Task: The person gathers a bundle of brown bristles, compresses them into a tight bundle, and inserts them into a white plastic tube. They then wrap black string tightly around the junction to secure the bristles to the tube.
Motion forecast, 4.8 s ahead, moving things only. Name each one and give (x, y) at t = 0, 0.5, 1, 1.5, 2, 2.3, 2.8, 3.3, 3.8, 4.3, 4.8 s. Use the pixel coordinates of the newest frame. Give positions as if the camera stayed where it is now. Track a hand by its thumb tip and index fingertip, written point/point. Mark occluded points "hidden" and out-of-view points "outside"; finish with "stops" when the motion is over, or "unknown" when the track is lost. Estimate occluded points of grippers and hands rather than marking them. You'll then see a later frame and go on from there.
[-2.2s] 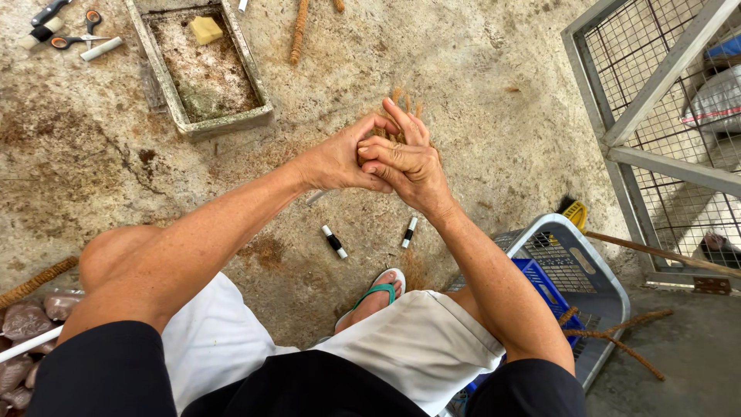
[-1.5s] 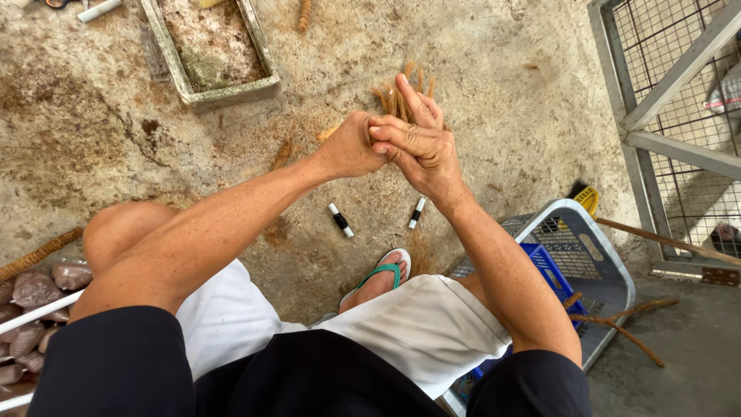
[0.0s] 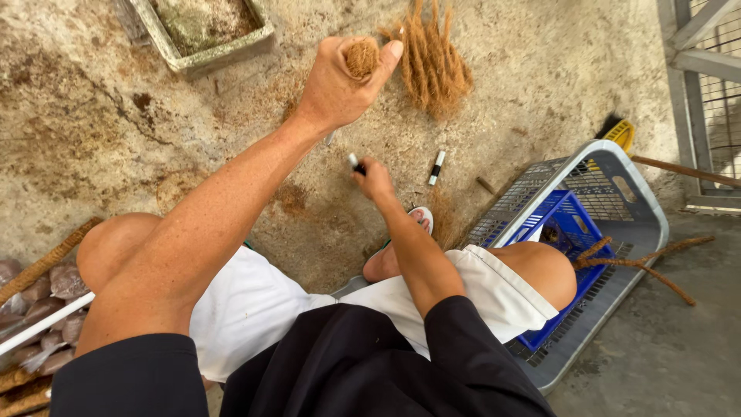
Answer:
white pipe wrapped with brown fiber: (360, 59) (386, 57) (418, 54) (445, 79) (423, 70) (423, 67) (398, 35) (426, 91) (428, 98) (442, 99) (423, 87)
short white tube spool of black string: (358, 167) (475, 64) (515, 79) (514, 74) (521, 78) (529, 71) (513, 106) (495, 103) (493, 102) (501, 109) (471, 144)
left hand: (395, 50)/(371, 83) (422, 54)/(396, 87) (459, 61)/(464, 63) (490, 98)/(497, 63) (459, 89)/(457, 86) (454, 87)/(446, 88) (441, 55)/(456, 49) (462, 124)/(476, 116) (459, 134)/(449, 135) (467, 148)/(450, 130) (441, 97)/(422, 99)
right hand: (349, 171)/(356, 161) (484, 64)/(463, 45) (520, 82)/(502, 55) (519, 76)/(509, 47) (505, 86)/(520, 63) (501, 82)/(517, 62) (488, 119)/(493, 111) (469, 119)/(476, 103) (467, 116)/(475, 101) (469, 125)/(485, 109) (439, 155)/(462, 137)

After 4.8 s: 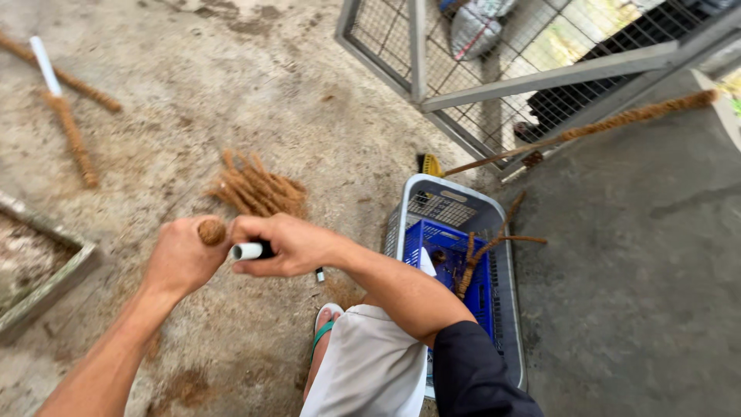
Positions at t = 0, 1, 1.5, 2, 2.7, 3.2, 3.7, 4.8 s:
white pipe wrapped with brown fiber: (211, 232) (130, 265) (150, 264) (159, 263) (143, 267) (214, 234) (204, 225) (138, 268)
short white tube spool of black string: (259, 250) (238, 293) (242, 288) (259, 247) (269, 214) (265, 228) (253, 268) (250, 284)
left hand: (230, 230)/(217, 239) (211, 237)/(207, 245) (235, 254)/(224, 264) (240, 254)/(224, 274) (244, 247)/(233, 252) (243, 233)/(221, 256) (226, 228)/(221, 242) (213, 241)/(211, 255)
right hand: (237, 272)/(245, 250) (239, 309)/(232, 292) (245, 297)/(240, 285) (253, 259)/(249, 243) (242, 232)/(268, 226) (238, 242)/(265, 237) (236, 287)/(251, 268) (247, 278)/(251, 269)

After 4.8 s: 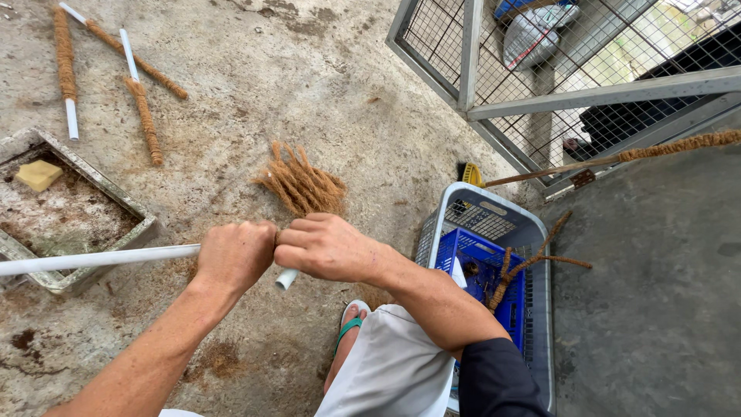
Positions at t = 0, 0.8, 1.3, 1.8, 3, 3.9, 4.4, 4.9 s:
white pipe wrapped with brown fiber: (188, 250) (189, 249) (178, 256) (156, 264) (184, 248) (216, 201) (138, 263) (140, 255)
short white tube spool of black string: (289, 273) (310, 219) (310, 245) (268, 278) (312, 206) (281, 278) (265, 312) (267, 323)
left hand: (255, 231)/(252, 244) (279, 245)/(269, 253) (259, 228)/(257, 242) (247, 219)/(234, 223) (266, 233)/(264, 240) (231, 208)/(224, 219) (206, 217)/(207, 217) (199, 213)/(202, 222)
right hand: (287, 268)/(292, 260) (285, 245)/(305, 226) (280, 255)/(301, 239) (272, 279)/(266, 269) (282, 223)/(312, 215) (252, 290)/(282, 281) (261, 313)/(270, 300) (266, 315)/(272, 306)

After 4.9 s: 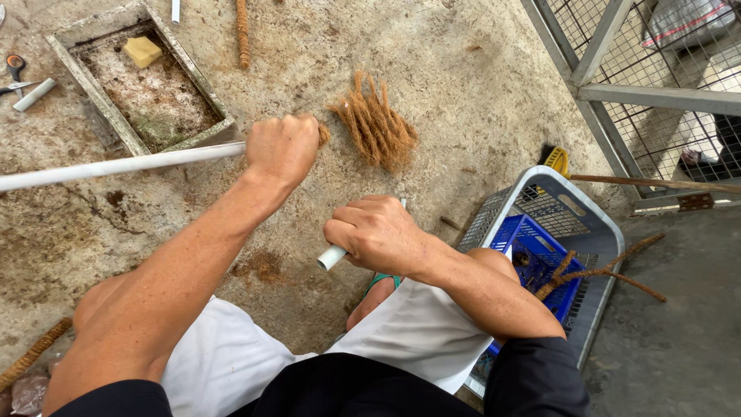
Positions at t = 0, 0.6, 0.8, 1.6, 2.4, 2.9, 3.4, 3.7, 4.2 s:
white pipe wrapped with brown fiber: (235, 148) (284, 164) (284, 158) (317, 119) (251, 163) (282, 159) (352, 153) (346, 141) (351, 142)
short white tube spool of black string: (337, 253) (404, 167) (417, 141) (368, 185) (326, 250) (404, 163) (396, 147) (385, 168) (394, 157)
left hand: (294, 124)/(294, 133) (347, 170)/(336, 184) (357, 166)/(351, 176) (333, 130)/(327, 141) (314, 144)/(310, 161) (355, 173)/(350, 178) (372, 162)/(348, 167) (364, 153)/(353, 154) (365, 148)/(352, 144)
right hand: (337, 244)/(347, 238) (380, 140)/(405, 157) (386, 131)/(414, 141) (340, 182)/(367, 187) (328, 237)/(338, 232) (367, 169)/(396, 167) (366, 154)/(385, 166) (360, 167)/(377, 175) (352, 158)/(373, 131)

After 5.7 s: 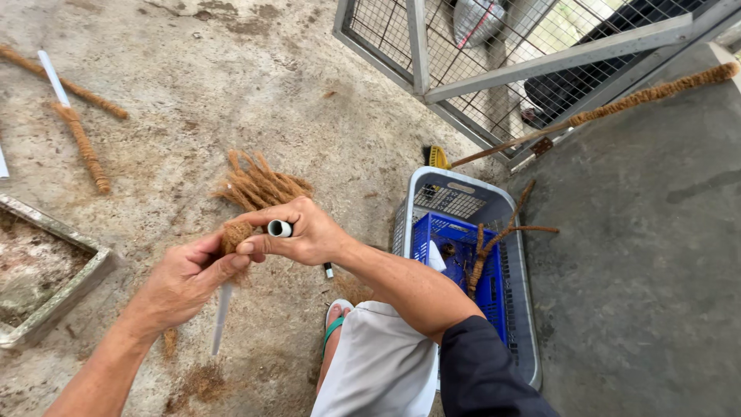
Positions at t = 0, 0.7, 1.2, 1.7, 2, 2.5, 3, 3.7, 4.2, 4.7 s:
white pipe wrapped with brown fiber: (235, 241) (243, 230) (242, 223) (241, 220) (243, 216) (237, 221) (231, 233) (239, 225) (240, 227) (228, 220)
short white tube spool of black string: (281, 228) (291, 217) (292, 213) (288, 217) (287, 215) (285, 220) (280, 230) (292, 217) (296, 215) (287, 209)
left hand: (240, 261)/(254, 239) (249, 249)/(258, 218) (240, 247)/(235, 215) (236, 243)/(231, 225) (234, 240)/(232, 231) (240, 247)/(217, 217) (244, 253)/(247, 225) (235, 248)/(241, 213) (234, 249)/(253, 227) (220, 237)/(244, 227)
right hand: (246, 251)/(230, 229) (252, 235)/(240, 217) (251, 229)/(242, 209) (248, 230)/(241, 207) (247, 228)/(242, 204) (243, 233)/(238, 206) (240, 245)/(228, 220) (247, 233)/(239, 211) (250, 230)/(244, 208) (264, 219)/(276, 226)

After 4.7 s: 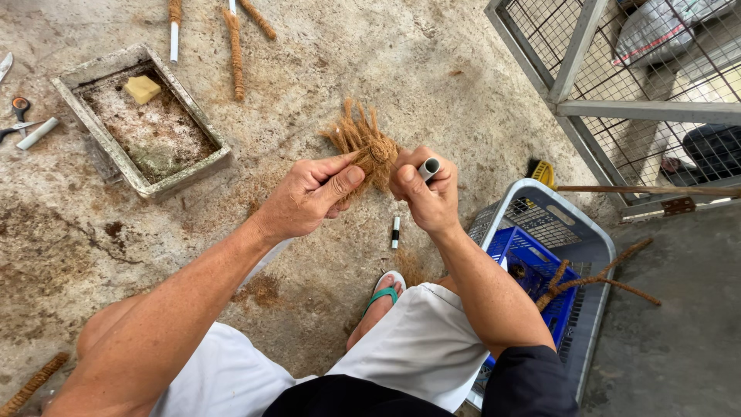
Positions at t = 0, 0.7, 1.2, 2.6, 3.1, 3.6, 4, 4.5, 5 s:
white pipe wrapped with brown fiber: (370, 160) (345, 144) (224, 201) (246, 196) (245, 203) (332, 154) (219, 212) (222, 197) (250, 204)
short white tube spool of black string: (428, 169) (386, 199) (359, 222) (404, 188) (404, 163) (378, 177) (361, 219) (359, 237) (408, 172)
left hand: (361, 174)/(379, 172) (347, 162)/(346, 150) (331, 161)/(328, 135) (341, 211)/(352, 206) (355, 213)/(358, 208) (327, 159)/(325, 157) (319, 153)/(316, 153) (326, 178)/(329, 173) (353, 222)/(360, 216)
right hand: (405, 171)/(408, 182) (355, 199)/(384, 201) (353, 221)/(364, 216) (371, 182)/(398, 183) (373, 178)/(397, 179) (354, 179)/(368, 189) (332, 219)/(366, 222) (358, 220)/(370, 219) (376, 183)/(401, 185)

